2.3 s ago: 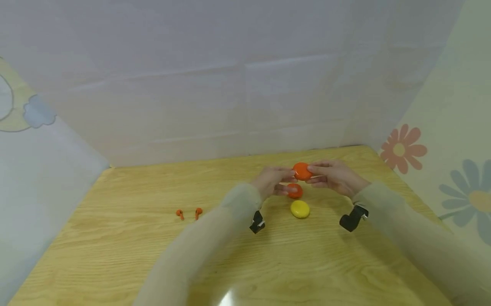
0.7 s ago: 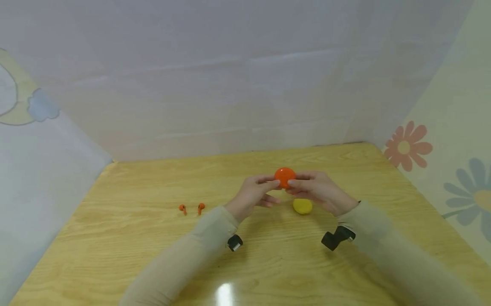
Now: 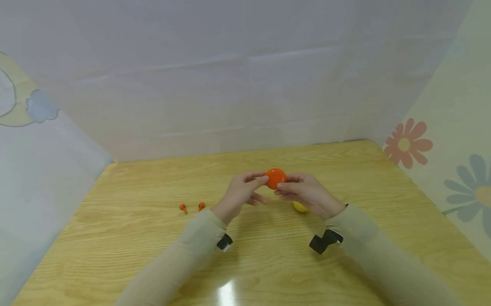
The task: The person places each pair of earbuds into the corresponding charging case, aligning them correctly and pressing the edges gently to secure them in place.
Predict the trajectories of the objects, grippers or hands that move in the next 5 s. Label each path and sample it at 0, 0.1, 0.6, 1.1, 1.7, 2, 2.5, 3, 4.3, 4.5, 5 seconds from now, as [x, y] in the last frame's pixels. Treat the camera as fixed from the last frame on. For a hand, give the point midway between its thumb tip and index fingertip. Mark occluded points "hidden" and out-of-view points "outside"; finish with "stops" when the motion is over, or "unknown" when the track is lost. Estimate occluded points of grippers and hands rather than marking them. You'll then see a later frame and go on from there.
round orange charging case: [275, 178] [275, 178] [268, 180] [260, 182] [255, 182] [253, 183] [252, 184] [251, 185] [254, 182] stops
left hand: [273, 175] [272, 174] [267, 173] [263, 175] [259, 177] [257, 176] [257, 176] [254, 177] [220, 187] [213, 188] [204, 191]
right hand: [282, 185] [281, 185] [274, 186] [267, 186] [261, 186] [259, 187] [258, 188] [257, 191] [260, 187] stops

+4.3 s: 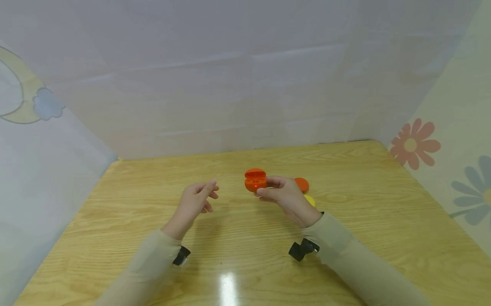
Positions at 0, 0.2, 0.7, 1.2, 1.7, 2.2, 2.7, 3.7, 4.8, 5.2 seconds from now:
orange earbud: [185, 207] [185, 207] [185, 207] [185, 207] [185, 207] [185, 207] [185, 204] [184, 198] [192, 194] [197, 192]
left hand: [221, 186] [215, 187] [206, 189] [194, 195] [190, 206] [190, 212] [193, 212] [190, 202] [200, 198] [206, 196]

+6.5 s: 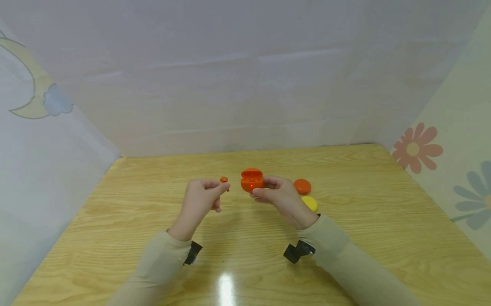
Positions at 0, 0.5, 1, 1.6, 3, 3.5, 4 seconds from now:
orange earbud: [225, 181] [227, 178] [235, 174] [242, 174] [248, 176] stops
left hand: [234, 188] [237, 184] [245, 180] [253, 180] [231, 187] [222, 195] [215, 200]

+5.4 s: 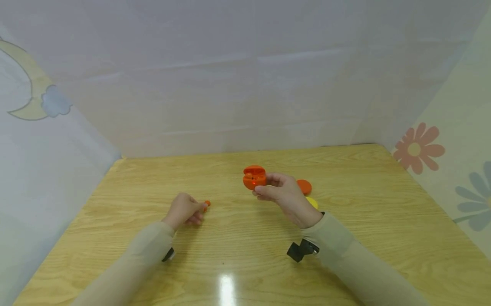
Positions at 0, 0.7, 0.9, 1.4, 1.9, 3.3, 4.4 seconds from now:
orange earbud: [207, 204] [207, 203] [207, 201] [208, 197] [212, 195] [224, 185] [239, 179]
left hand: [210, 211] [212, 211] [212, 209] [213, 202] [217, 201] [231, 192] [246, 187]

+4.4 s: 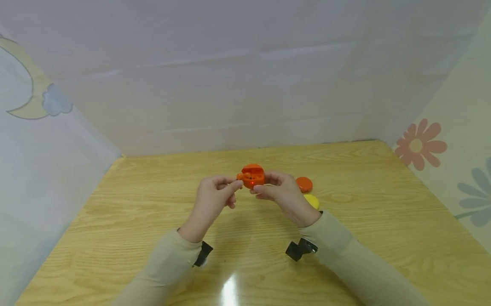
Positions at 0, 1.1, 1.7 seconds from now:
orange earbud: [240, 178] [253, 173] [255, 173]
left hand: [247, 185] [260, 178] [260, 179]

